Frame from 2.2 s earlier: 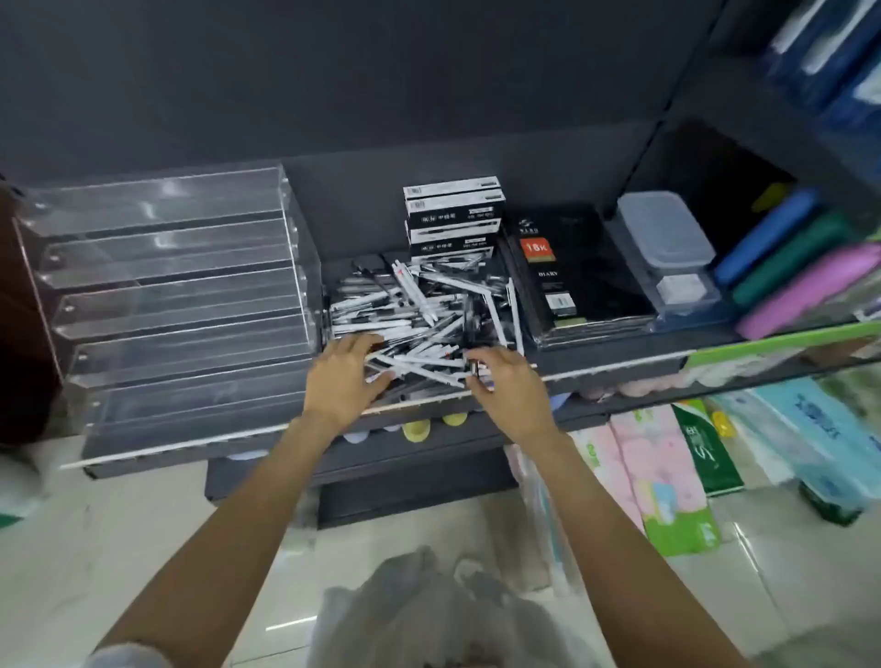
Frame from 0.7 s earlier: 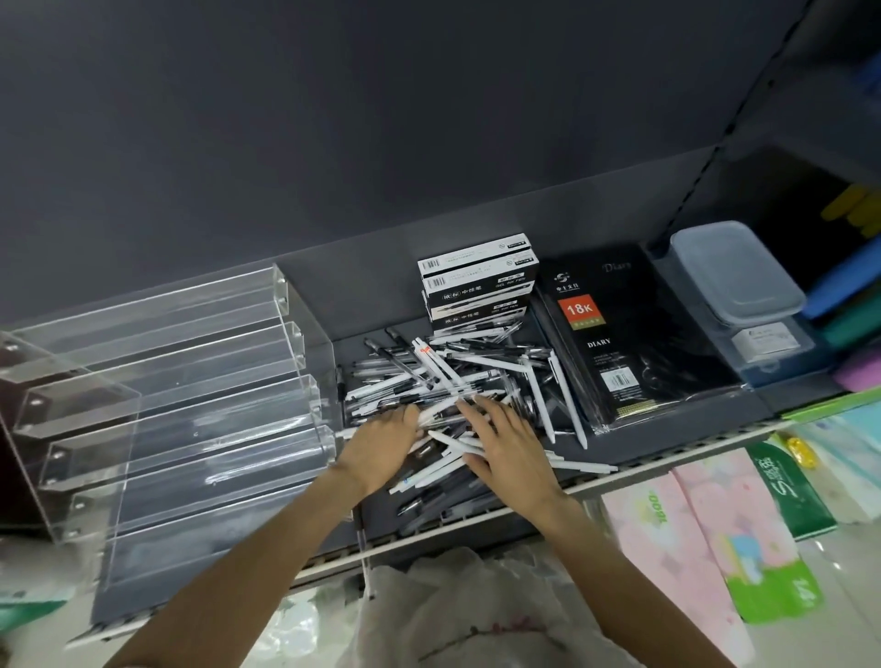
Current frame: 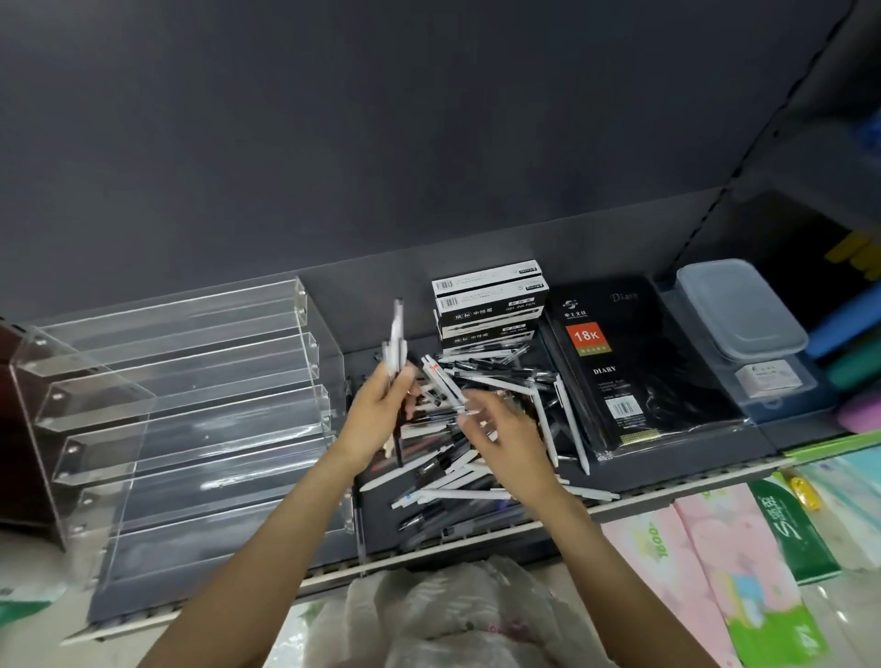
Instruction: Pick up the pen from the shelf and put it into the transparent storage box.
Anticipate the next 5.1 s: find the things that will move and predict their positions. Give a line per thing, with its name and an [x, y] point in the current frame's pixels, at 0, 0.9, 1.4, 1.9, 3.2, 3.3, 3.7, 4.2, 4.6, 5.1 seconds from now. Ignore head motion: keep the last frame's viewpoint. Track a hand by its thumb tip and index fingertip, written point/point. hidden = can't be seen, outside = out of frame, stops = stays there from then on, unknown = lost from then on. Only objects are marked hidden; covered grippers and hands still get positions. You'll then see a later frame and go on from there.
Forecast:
black and clear pen: hidden hidden [413, 414] [443, 305] [475, 413] [469, 416] [480, 398] [345, 417] [248, 490] [137, 469]
black and clear pen: [398, 406] [394, 452] [389, 487] [388, 462] [417, 366] [452, 388] [471, 402] [337, 425] [241, 499] [137, 489]
white pen: [395, 344] [396, 404] [415, 450] [390, 414] [411, 378] [443, 392] [463, 406] [338, 441] [256, 520] [124, 509]
white pen with red label: [390, 361] [376, 401] [396, 431] [376, 410] [401, 370] [435, 386] [454, 401] [322, 443] [227, 534] [94, 517]
left hand: [410, 367]/[418, 375] [395, 390]/[411, 371] [417, 430]/[437, 418] [393, 402]/[415, 392] [414, 364]/[427, 349] [449, 379]/[463, 369] [473, 401]/[485, 395] [344, 421]/[360, 407] [236, 503]/[266, 482] [104, 490]/[146, 475]
right hand: [459, 415]/[461, 388] [434, 432]/[439, 440] [393, 379]/[392, 372] [484, 334]/[481, 333] [498, 349]/[498, 359] [479, 353]/[484, 362] [475, 338]/[476, 323] [382, 466]/[397, 452] [288, 518]/[286, 514] [152, 490]/[151, 486]

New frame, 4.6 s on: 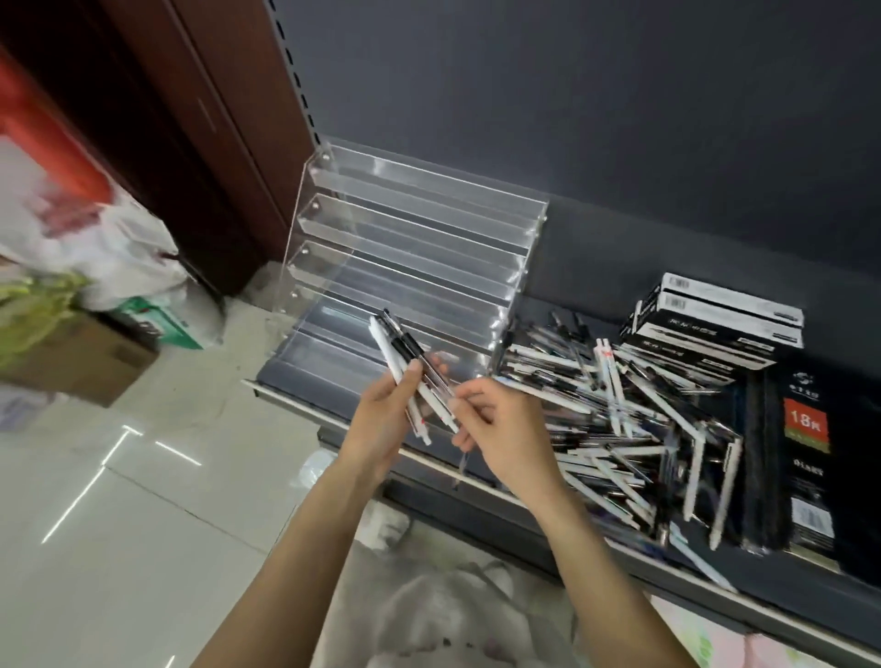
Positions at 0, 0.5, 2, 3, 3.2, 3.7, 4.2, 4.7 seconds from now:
black and clear pen: [420, 358] [342, 291] [373, 192] stops
black and clear pen: [412, 362] [353, 313] [364, 212] [363, 185] [374, 189] stops
white pen: [421, 386] [333, 318] [330, 241] [329, 245] [354, 244] [450, 260] [459, 279] [459, 279]
white pen with red label: [399, 381] [312, 309] [315, 243] [315, 246] [341, 241] [350, 260] [363, 259] [444, 246]
left hand: [417, 363]/[443, 361] [327, 294]/[354, 300] [324, 220]/[347, 204] [323, 223]/[345, 210] [354, 224]/[384, 211] [356, 241]/[374, 262] [371, 245]/[377, 264] [393, 224]/[399, 215]
right hand: [451, 400]/[449, 397] [362, 314]/[361, 310] [372, 220]/[366, 208] [373, 183]/[368, 180] [357, 253]/[358, 243] [460, 262]/[457, 256] [453, 237]/[448, 240] [482, 249]/[483, 249]

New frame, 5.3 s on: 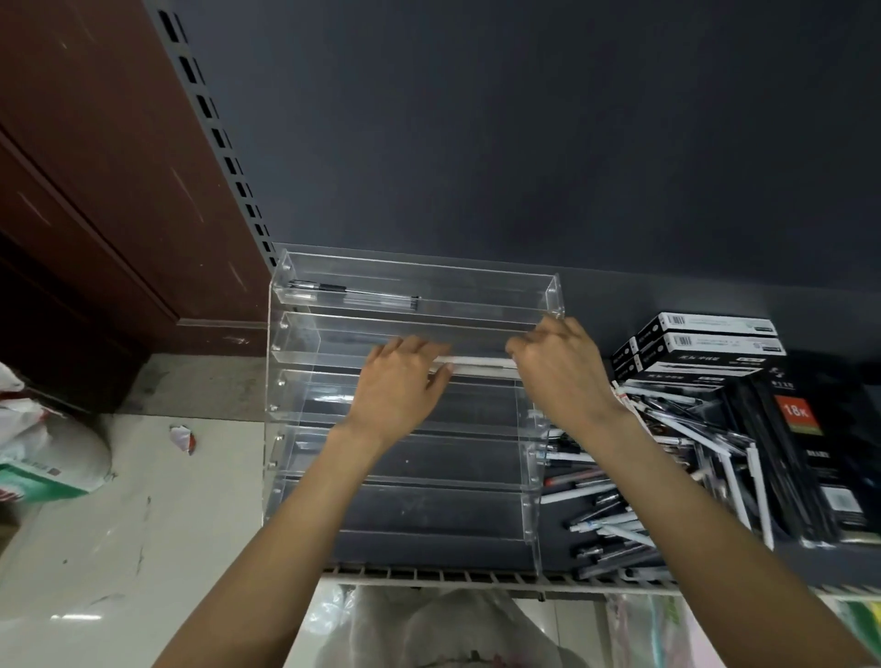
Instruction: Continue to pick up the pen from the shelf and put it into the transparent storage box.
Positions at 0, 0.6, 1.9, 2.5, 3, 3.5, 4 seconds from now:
left hand: [449, 360]/[446, 340] [531, 428]/[542, 419] [536, 552]/[541, 532] [543, 536]/[539, 525] [641, 559]/[593, 510] [624, 534]/[601, 489] [603, 520]/[598, 495]
right hand: [550, 376]/[531, 376] [670, 506]/[650, 472] [639, 563]/[630, 523] [634, 554]/[624, 520] [636, 550]/[633, 524] [649, 539]/[652, 511] [634, 547]/[630, 520]

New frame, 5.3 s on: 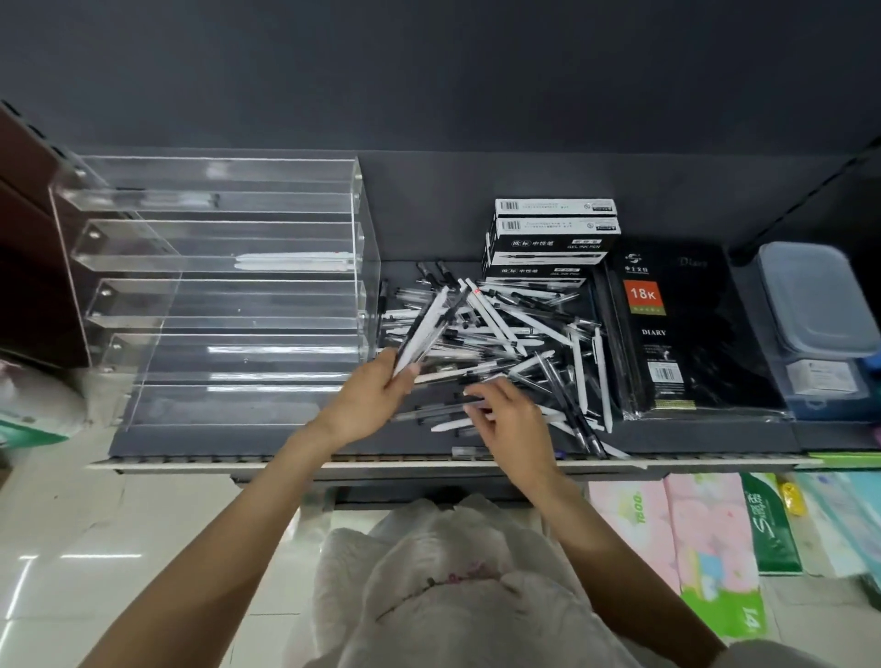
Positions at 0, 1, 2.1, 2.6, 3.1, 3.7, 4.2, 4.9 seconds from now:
white pen: [420, 331] [445, 337] [402, 300] [429, 334] [428, 343] [390, 328] [374, 321] [399, 348]
white pen with red label: [427, 328] [439, 330] [399, 292] [442, 324] [439, 336] [456, 254] [401, 324] [419, 363]
black and clear pen: [443, 324] [447, 372] [424, 300] [455, 330] [459, 341] [414, 332] [386, 321] [414, 352]
black and clear pen: hidden hidden [413, 301] hidden hidden [404, 329] [371, 325] [391, 354]
black and clear pen: hidden hidden [389, 289] [429, 322] [431, 330] [382, 320] [362, 320] [389, 345]
left hand: [417, 362]/[411, 374] [445, 362]/[461, 361] [417, 324]/[428, 333] [436, 355]/[443, 359] [441, 368]/[447, 375] [406, 349]/[419, 355] [395, 337]/[405, 334] [406, 375]/[418, 390]
right hand: [469, 404]/[468, 390] [448, 335]/[469, 285] [434, 357]/[435, 351] [436, 281]/[428, 278] [433, 305]/[430, 279] [519, 268]/[516, 263] [422, 370]/[421, 371] [394, 326]/[394, 317]

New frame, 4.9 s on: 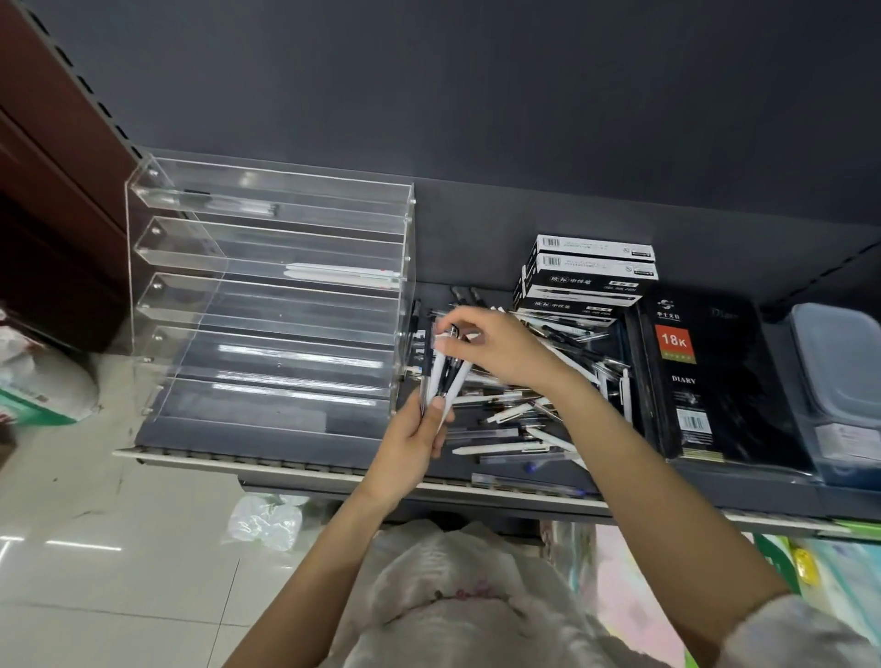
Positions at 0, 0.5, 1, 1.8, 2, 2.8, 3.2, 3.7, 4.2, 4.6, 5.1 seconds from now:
white pen: [439, 369] [508, 314] [485, 415] [310, 405] [245, 327] [301, 256] [224, 222] stops
white pen with red label: [454, 386] [458, 415] [472, 421] [318, 414] [235, 384] [187, 326] [192, 293] [298, 236] [326, 251] [331, 254] [259, 228]
black and clear pen: [450, 375] [450, 398] [456, 385] [320, 396] [257, 378] [223, 338] [237, 314] [211, 317] [213, 321] [218, 321] [225, 316]
black and clear pen: [427, 373] [440, 397] [454, 383] [289, 398] [211, 378] [166, 325] [178, 298] [161, 305] stops
black and clear pen: [427, 365] [426, 394] [442, 380] [279, 393] [208, 375] [169, 325] [181, 302] [158, 310] stops
left hand: [441, 396]/[451, 412] [443, 425]/[448, 445] [463, 405]/[478, 399] [324, 407]/[346, 406] [246, 381]/[268, 375] [201, 329]/[225, 319] [213, 300]/[241, 287] [192, 304]/[211, 287] [196, 307]/[213, 293] [199, 305]/[218, 292] [187, 296]/[218, 279]
right hand: [434, 346]/[434, 338] [532, 249]/[535, 256] [471, 364]/[472, 367] [319, 396]/[325, 392] [276, 330]/[282, 326] [331, 258]/[330, 257] [206, 305]/[210, 298] [342, 249]/[328, 238] [399, 276]/[369, 267] [391, 275]/[365, 269] [199, 298]/[199, 288]

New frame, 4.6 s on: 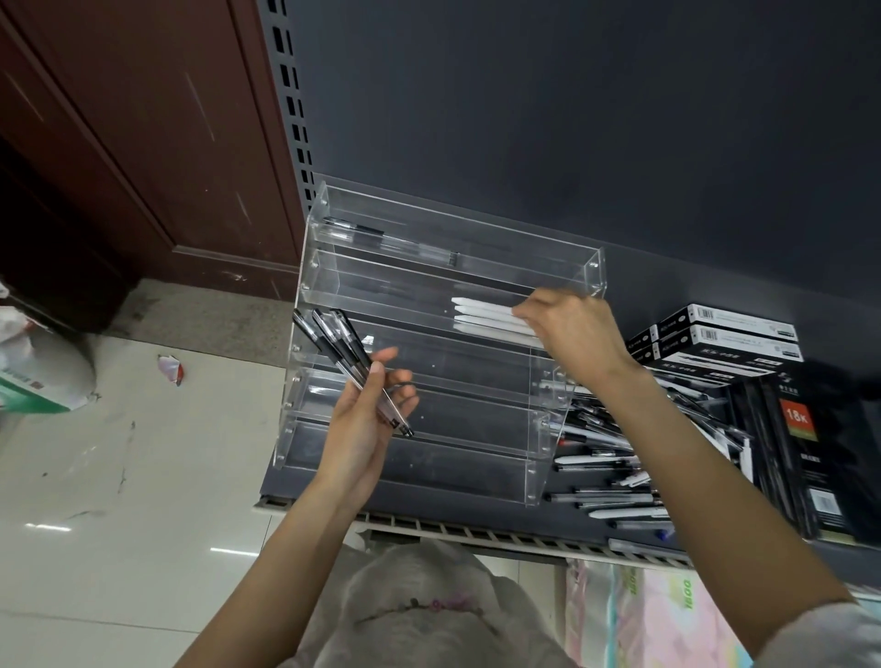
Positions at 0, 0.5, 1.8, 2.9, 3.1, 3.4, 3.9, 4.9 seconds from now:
black and clear pen: [369, 369] [379, 366] [379, 224] stops
black and clear pen: [358, 372] [367, 367] [357, 320] [392, 220] [381, 222] stops
black and clear pen: [346, 369] [351, 367] [327, 313] [342, 331] [350, 332] [359, 330] [375, 304] [365, 210]
left hand: [382, 364]/[403, 351] [382, 359]/[407, 338] [382, 305]/[396, 298] [391, 325]/[388, 314] [398, 327]/[395, 318] [408, 325]/[402, 317] [437, 340]/[441, 320] [297, 279]/[289, 245]
right hand: [551, 334]/[528, 326] [418, 372]/[415, 359] [400, 262]/[394, 255] [469, 252]/[454, 243] [463, 256]/[449, 249] [460, 241]/[431, 233] [388, 311]/[386, 302] [383, 214]/[386, 208]

